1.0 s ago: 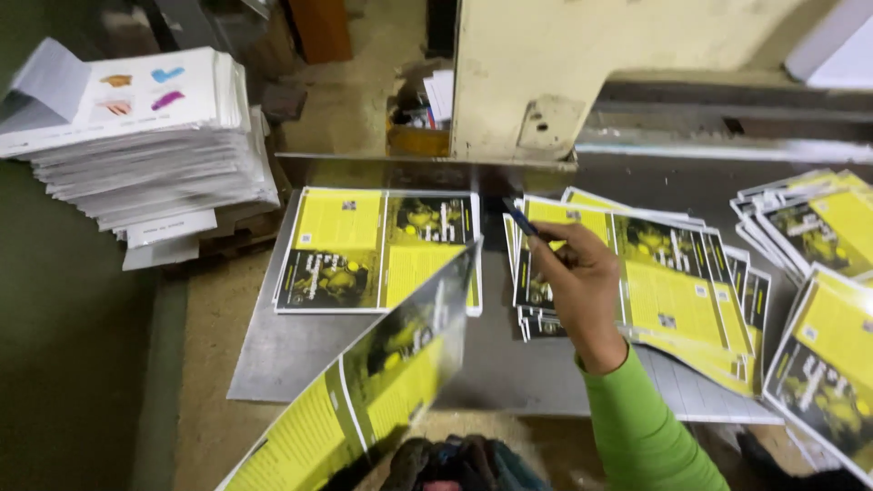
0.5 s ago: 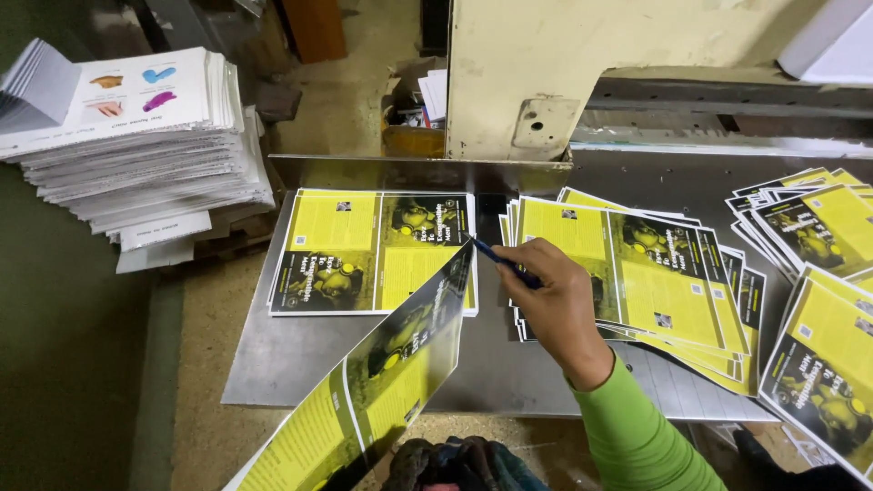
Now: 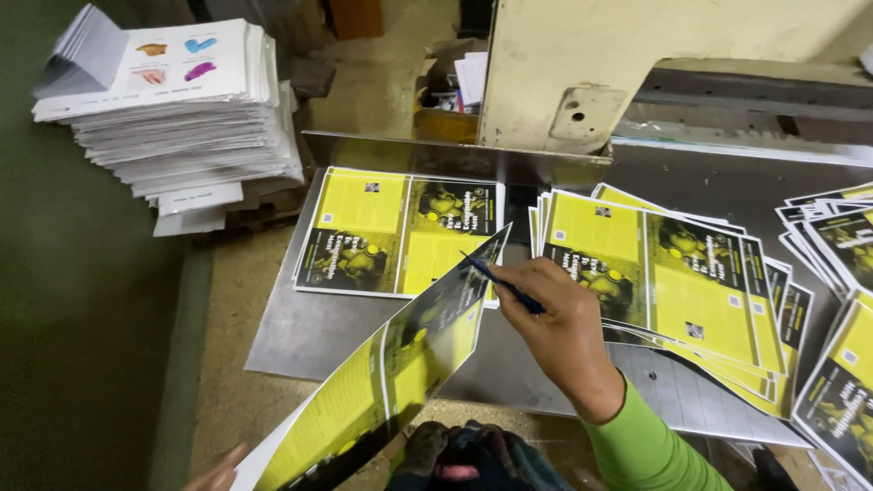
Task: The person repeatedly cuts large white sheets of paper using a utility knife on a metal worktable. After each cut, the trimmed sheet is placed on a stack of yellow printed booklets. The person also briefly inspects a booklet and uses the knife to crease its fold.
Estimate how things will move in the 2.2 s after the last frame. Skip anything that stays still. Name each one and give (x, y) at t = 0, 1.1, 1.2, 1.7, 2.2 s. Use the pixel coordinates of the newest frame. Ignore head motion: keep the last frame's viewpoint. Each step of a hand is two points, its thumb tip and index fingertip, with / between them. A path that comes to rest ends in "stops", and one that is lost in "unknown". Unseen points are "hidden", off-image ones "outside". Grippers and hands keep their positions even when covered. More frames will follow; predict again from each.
yellow and black printed cover sheet: (385, 371) (396, 346) (389, 350) (395, 326) (407, 316)
blue utility knife: (499, 281) (423, 313) (403, 323) (323, 388) (318, 371)
left hand: (229, 473)/(241, 450) outside/(275, 403) (273, 443)/(272, 403) (286, 399)/(298, 369) (297, 380)/(300, 377)
right hand: (501, 292)/(492, 264) (424, 318)/(415, 296) (409, 337)/(400, 304) (345, 406)/(322, 380) (346, 371)/(310, 353)

